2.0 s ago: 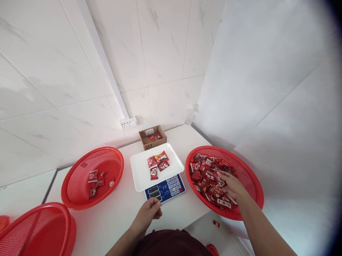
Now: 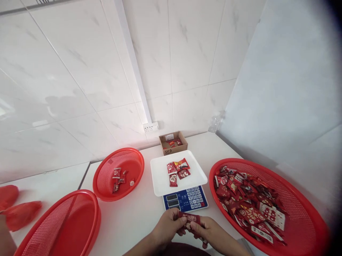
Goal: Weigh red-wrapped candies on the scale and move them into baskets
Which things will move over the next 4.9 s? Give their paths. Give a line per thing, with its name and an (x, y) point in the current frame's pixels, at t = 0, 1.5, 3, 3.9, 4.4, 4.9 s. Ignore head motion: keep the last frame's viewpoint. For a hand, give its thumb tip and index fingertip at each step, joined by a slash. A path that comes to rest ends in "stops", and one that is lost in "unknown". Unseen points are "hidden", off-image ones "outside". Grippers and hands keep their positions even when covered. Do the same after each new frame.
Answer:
red plastic mesh basket: (119, 174) (119, 174) (119, 174) (110, 207) (105, 227) (54, 228)
red plastic mesh basket: (60, 228) (60, 228) (60, 228) (60, 228) (92, 175) (103, 172)
pair of red candy packets: (191, 221) (186, 217) (202, 202) (217, 200) (215, 199) (215, 197)
left hand: (190, 217)/(185, 221) (189, 216)/(190, 227) (162, 197)/(161, 196) unknown
right hand: (188, 221)/(187, 233) (189, 220)/(195, 236) (205, 205)/(202, 209) (218, 201)/(215, 205) (217, 199)/(215, 205) (216, 199)/(214, 201)

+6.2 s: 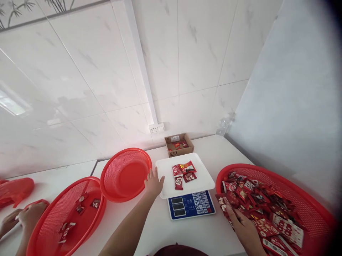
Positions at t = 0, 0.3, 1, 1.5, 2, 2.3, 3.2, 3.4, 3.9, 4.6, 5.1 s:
red and white candy packet: (178, 183) (179, 184) (153, 175) (135, 175) stops
red candy packet with white label: (176, 170) (176, 170) (176, 170) (176, 169) (139, 172) (144, 182) stops
red and yellow candy packet: (187, 167) (187, 167) (187, 167) (187, 167) (187, 167) (188, 168) (126, 186) stops
dark red candy packet: (189, 177) (189, 177) (189, 177) (189, 177) (189, 177) (189, 177) (189, 177) (190, 176) (174, 174) (141, 174) (141, 174)
pair of red candy packets: (223, 205) (224, 206) (223, 204) (224, 204) (223, 205) (223, 205) (224, 205) (224, 204) (223, 204) (188, 180) (186, 178)
left hand: (163, 176)/(156, 168) (176, 183)/(171, 177) (151, 182)/(153, 172) (181, 178)/(183, 169) (148, 173)/(152, 168) (184, 177)/(189, 171) (160, 178)/(164, 171) (189, 184)/(193, 178) (172, 179)/(178, 177) (148, 189)/(148, 183) (149, 187)/(148, 180)
right hand: (226, 206)/(223, 207) (225, 207)/(223, 208) (225, 208)/(223, 208) (225, 209)/(223, 209) (225, 208)/(223, 208) (226, 208)/(223, 209) (226, 209)/(223, 209) (225, 209)/(223, 209) (225, 209)/(223, 210) (187, 183)/(186, 185) (210, 184)/(210, 175)

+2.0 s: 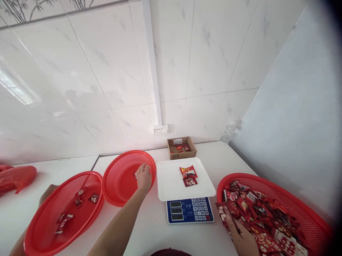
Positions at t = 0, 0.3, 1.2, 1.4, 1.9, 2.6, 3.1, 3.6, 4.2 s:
red candy packet with white label: (140, 171) (144, 182) stops
red and yellow candy packet: (188, 171) (189, 172) (126, 184) stops
dark red candy packet: (190, 181) (190, 181) (190, 181) (191, 180) (174, 176) (142, 173) stops
pair of red candy packets: (223, 213) (223, 213) (224, 213) (224, 212) (223, 212) (189, 184) (186, 182) stops
left hand: (149, 173)/(153, 168) (185, 180)/(190, 175) (160, 179)/(165, 173) (189, 188)/(193, 182) (172, 181)/(178, 180) (147, 189)/(148, 183) (149, 187)/(148, 179) (175, 205)/(176, 195) (169, 205)/(171, 198)
right hand: (225, 217)/(223, 216) (226, 217)/(223, 217) (226, 217)/(223, 218) (225, 217)/(222, 218) (225, 217)/(222, 218) (188, 186)/(186, 189) (211, 190)/(212, 181) (232, 220)/(237, 210) (246, 206)/(249, 200)

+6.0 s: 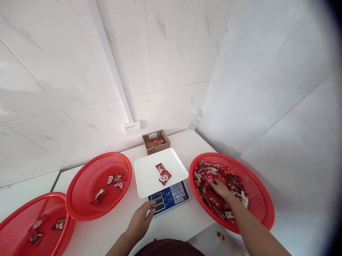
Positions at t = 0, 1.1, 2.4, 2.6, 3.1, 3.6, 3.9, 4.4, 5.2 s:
bright red candy packet: hidden hidden hidden (208, 185) (174, 200) (152, 174) stops
left hand: (153, 209)/(156, 204) (156, 213)/(160, 209) (157, 218)/(161, 214) (157, 218)/(161, 214) (176, 205)/(174, 201) (157, 184)/(153, 180) (167, 214)/(166, 210) (162, 212)/(160, 209) (162, 215)/(161, 211)

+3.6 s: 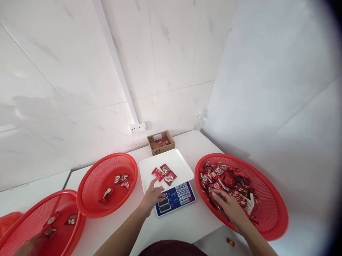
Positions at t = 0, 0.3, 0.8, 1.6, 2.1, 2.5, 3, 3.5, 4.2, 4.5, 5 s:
dark red candy packet: hidden hidden hidden hidden hidden hidden hidden hidden hidden (237, 191) (190, 198)
left hand: (163, 184)/(159, 180) (174, 213)/(173, 209) (168, 211)/(167, 209) (169, 214)/(168, 210) (166, 213)/(165, 210) (167, 212)/(166, 209) (169, 215)/(168, 211) (170, 216)/(169, 213) (169, 217)/(168, 214) (170, 217)/(169, 214) (184, 203)/(181, 202)
right hand: (213, 193)/(210, 192) (219, 203)/(215, 191) (226, 182)/(224, 182) (209, 192)/(208, 184) unknown

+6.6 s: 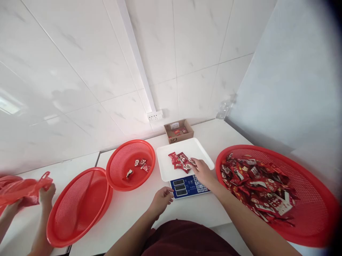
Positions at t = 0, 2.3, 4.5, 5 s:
red plastic mesh basket: (131, 165) (123, 197) (131, 165) (131, 165)
dark red candy packet: (191, 164) (179, 161) (178, 160) (148, 156)
left hand: (174, 195)/(174, 193) (105, 190)/(99, 188) (180, 165)/(185, 162) (150, 156)/(152, 151)
right hand: (192, 164)/(191, 158) (228, 196)/(227, 188) stops

